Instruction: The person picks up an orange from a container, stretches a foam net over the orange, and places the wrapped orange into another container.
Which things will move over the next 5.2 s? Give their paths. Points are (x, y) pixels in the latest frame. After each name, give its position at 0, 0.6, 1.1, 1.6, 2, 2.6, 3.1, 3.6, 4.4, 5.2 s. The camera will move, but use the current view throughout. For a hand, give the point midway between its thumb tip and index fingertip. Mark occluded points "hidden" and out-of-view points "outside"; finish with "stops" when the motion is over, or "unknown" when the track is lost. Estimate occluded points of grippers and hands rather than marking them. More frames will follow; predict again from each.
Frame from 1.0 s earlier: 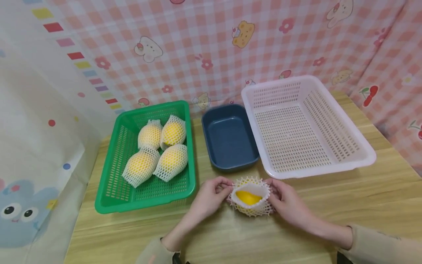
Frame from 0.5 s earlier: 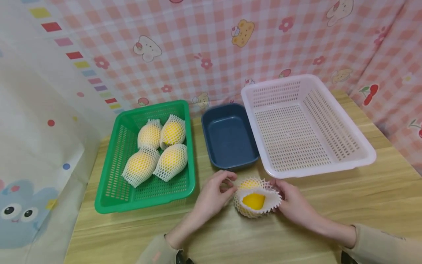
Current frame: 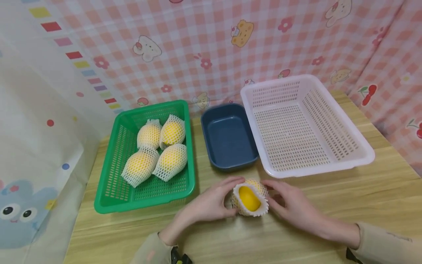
yellow-orange fruit: (250, 197) (244, 197) (245, 196) (243, 162) (243, 154) (243, 148) (245, 139) (237, 137) (243, 134) (234, 138)
white foam net sleeve: (251, 197) (240, 196) (240, 184) (234, 141) (235, 134) (235, 129) (231, 127) (228, 125) (236, 127) (230, 134)
left hand: (240, 192) (240, 194) (236, 190) (233, 157) (229, 149) (223, 147) (220, 147) (217, 146) (228, 150) (227, 138)
right hand: (260, 188) (251, 190) (250, 187) (242, 159) (242, 153) (240, 147) (240, 140) (238, 138) (240, 135) (237, 140)

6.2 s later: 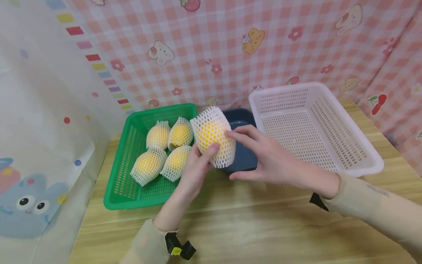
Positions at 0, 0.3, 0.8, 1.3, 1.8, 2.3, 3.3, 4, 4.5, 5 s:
yellow-orange fruit: (213, 139) (191, 138) (158, 142) (156, 160) (165, 177) (163, 180) (161, 181) (162, 179) (164, 180) (165, 179)
white foam net sleeve: (213, 136) (189, 135) (159, 139) (157, 159) (169, 176) (165, 177) (162, 179) (163, 178) (168, 178) (169, 178)
left hand: (215, 138) (194, 137) (163, 141) (161, 157) (168, 175) (167, 176) (164, 181) (163, 177) (168, 181) (168, 180)
right hand: (227, 153) (218, 140) (197, 150) stops

